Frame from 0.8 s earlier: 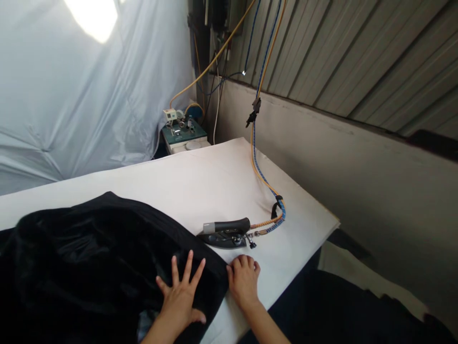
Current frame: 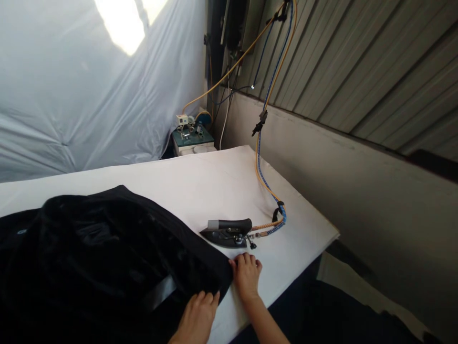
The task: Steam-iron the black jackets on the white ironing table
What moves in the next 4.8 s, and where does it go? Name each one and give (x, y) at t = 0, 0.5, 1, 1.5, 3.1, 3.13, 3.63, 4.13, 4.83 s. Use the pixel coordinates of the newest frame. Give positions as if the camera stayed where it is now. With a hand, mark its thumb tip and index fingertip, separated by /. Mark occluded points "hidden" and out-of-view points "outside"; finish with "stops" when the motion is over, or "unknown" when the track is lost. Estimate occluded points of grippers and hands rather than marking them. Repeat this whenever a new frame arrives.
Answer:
steam iron with black handle: (227, 233) (227, 233) (227, 233) (244, 243) (229, 263) (228, 262) (209, 247) (197, 239) (168, 213)
left hand: (205, 310)/(220, 294) (213, 301)/(220, 278) (222, 335)/(227, 275) (208, 325)/(214, 281) (141, 302)/(158, 287) (134, 288)/(150, 276) (100, 189)/(104, 190) unknown
right hand: (233, 259)/(236, 261) (234, 259)/(237, 262) (232, 231)/(236, 214) (227, 237)/(235, 233) (212, 261)/(223, 256) (212, 261)/(222, 256) (193, 242)/(202, 240) (185, 230)/(192, 229) (151, 205)/(165, 204)

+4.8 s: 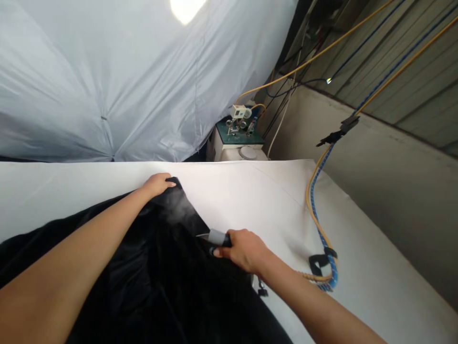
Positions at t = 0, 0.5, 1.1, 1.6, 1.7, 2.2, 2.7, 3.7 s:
black jacket: (143, 277) (125, 287) stops
steam iron with black handle: (228, 255) (203, 213) (247, 269) (266, 295) (271, 297) outside (210, 239) (208, 223)
left hand: (175, 184)/(172, 183) (146, 284)/(174, 259) (181, 321)/(199, 274) (180, 315)/(195, 276) (179, 316)/(194, 277) (178, 316)/(191, 277) (172, 318)/(178, 271) (179, 252)/(171, 221)
right hand: (216, 253)/(228, 245) (186, 203)/(202, 200) (232, 257)/(244, 251) (247, 282)/(259, 274) (253, 281)/(265, 274) (285, 339)/(289, 323) (196, 233)/(209, 224) (194, 215)/(208, 212)

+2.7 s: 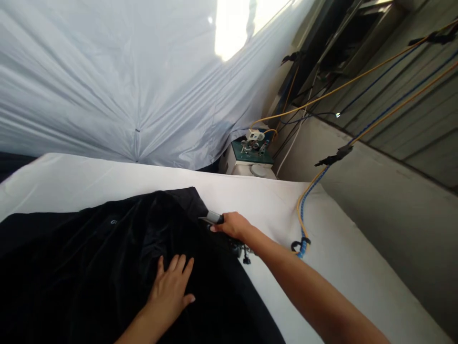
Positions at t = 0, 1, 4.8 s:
black jacket: (132, 272) (132, 272) (113, 291)
steam iron with black handle: (223, 234) (223, 223) (276, 242)
left hand: (186, 294)/(193, 259) (195, 244)/(190, 218) (91, 203)/(93, 190)
right hand: (212, 229)/(221, 225) (210, 215)/(220, 215) outside

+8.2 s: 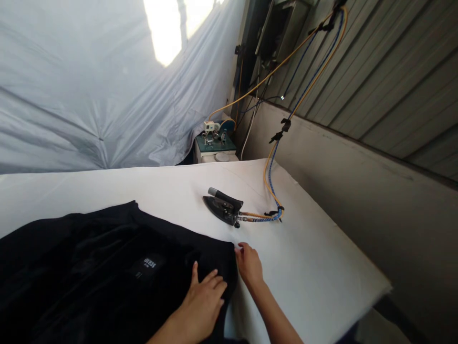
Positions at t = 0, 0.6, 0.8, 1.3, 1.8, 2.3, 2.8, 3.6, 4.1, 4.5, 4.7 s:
black jacket: (114, 277) (111, 287) (105, 293) (108, 299) stops
steam iron with black handle: (223, 207) (223, 207) (223, 207) (223, 207) (223, 207) (223, 210) (236, 250) (237, 267) (246, 281) (254, 303) (255, 309)
left hand: (217, 308)/(228, 286) (248, 334)/(242, 328) (233, 322)/(237, 312) (235, 320)/(222, 274) (228, 315)/(219, 276) (213, 302)/(222, 275) (214, 298)/(219, 271) (187, 301)/(200, 287) unknown
right hand: (239, 248)/(239, 246) (230, 244)/(233, 245) (230, 244)/(232, 244) (231, 244)/(232, 245) (234, 245)/(232, 242) (214, 204)/(220, 199) (226, 234)/(236, 237) (225, 252)/(235, 255) (233, 272)/(242, 270) (247, 307)/(252, 293) (251, 323)/(253, 303)

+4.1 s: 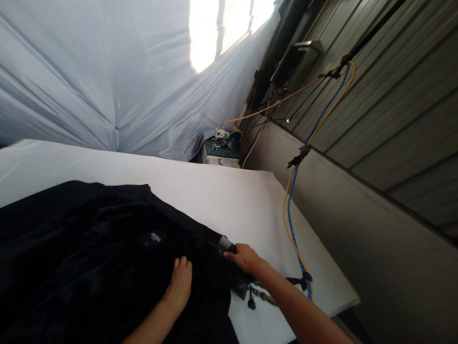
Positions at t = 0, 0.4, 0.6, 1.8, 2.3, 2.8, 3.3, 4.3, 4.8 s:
black jacket: (111, 263) (111, 263) (111, 263) (111, 263) (111, 263) (111, 263) (140, 245) (147, 245) (143, 247)
steam iron with black handle: (235, 267) (239, 284) (240, 289) (235, 254) (235, 256) (253, 239) stops
right hand: (226, 253)/(232, 256) (235, 281)/(239, 274) (236, 293)/(239, 281) (226, 243)/(233, 244) (228, 251)/(235, 248) (257, 232)/(259, 231) (235, 290)/(240, 293) (244, 282)/(244, 280) (253, 235)/(255, 233)

